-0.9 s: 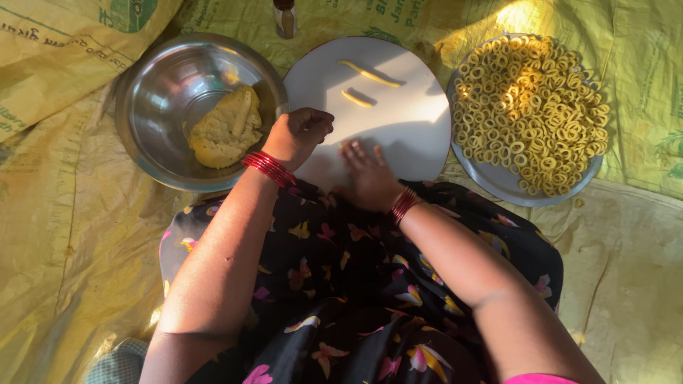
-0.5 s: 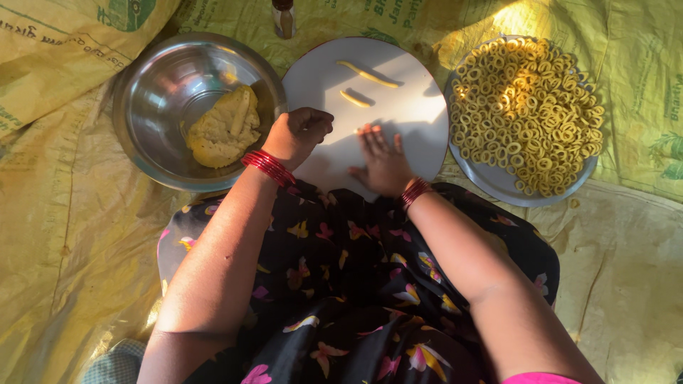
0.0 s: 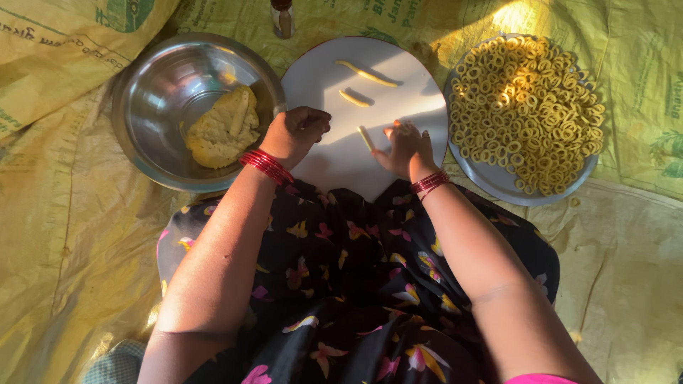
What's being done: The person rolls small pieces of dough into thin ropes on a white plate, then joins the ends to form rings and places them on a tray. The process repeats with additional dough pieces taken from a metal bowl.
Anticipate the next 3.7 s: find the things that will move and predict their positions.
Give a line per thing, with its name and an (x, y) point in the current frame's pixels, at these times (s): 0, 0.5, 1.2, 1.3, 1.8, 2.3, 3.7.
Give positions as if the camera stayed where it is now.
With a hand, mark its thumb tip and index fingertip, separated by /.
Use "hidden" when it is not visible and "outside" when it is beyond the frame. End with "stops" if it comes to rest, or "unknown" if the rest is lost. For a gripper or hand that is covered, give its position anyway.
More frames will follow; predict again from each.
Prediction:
small piece of yellow dough: (366, 139) (367, 135) (341, 116) (343, 120) (355, 127) hidden (494, 74)
left hand: (324, 127)/(327, 120) (330, 132)/(331, 134) (332, 112)/(342, 108) (334, 114)/(339, 107) (340, 122)/(347, 123) (346, 133)/(350, 136) (334, 121)/(338, 126)
right hand: (373, 152)/(388, 128) (371, 142)/(375, 141) (362, 131)/(357, 123) (360, 133)/(356, 124) (369, 127)/(363, 120) (359, 131)/(351, 111) (480, 83)/(497, 65)

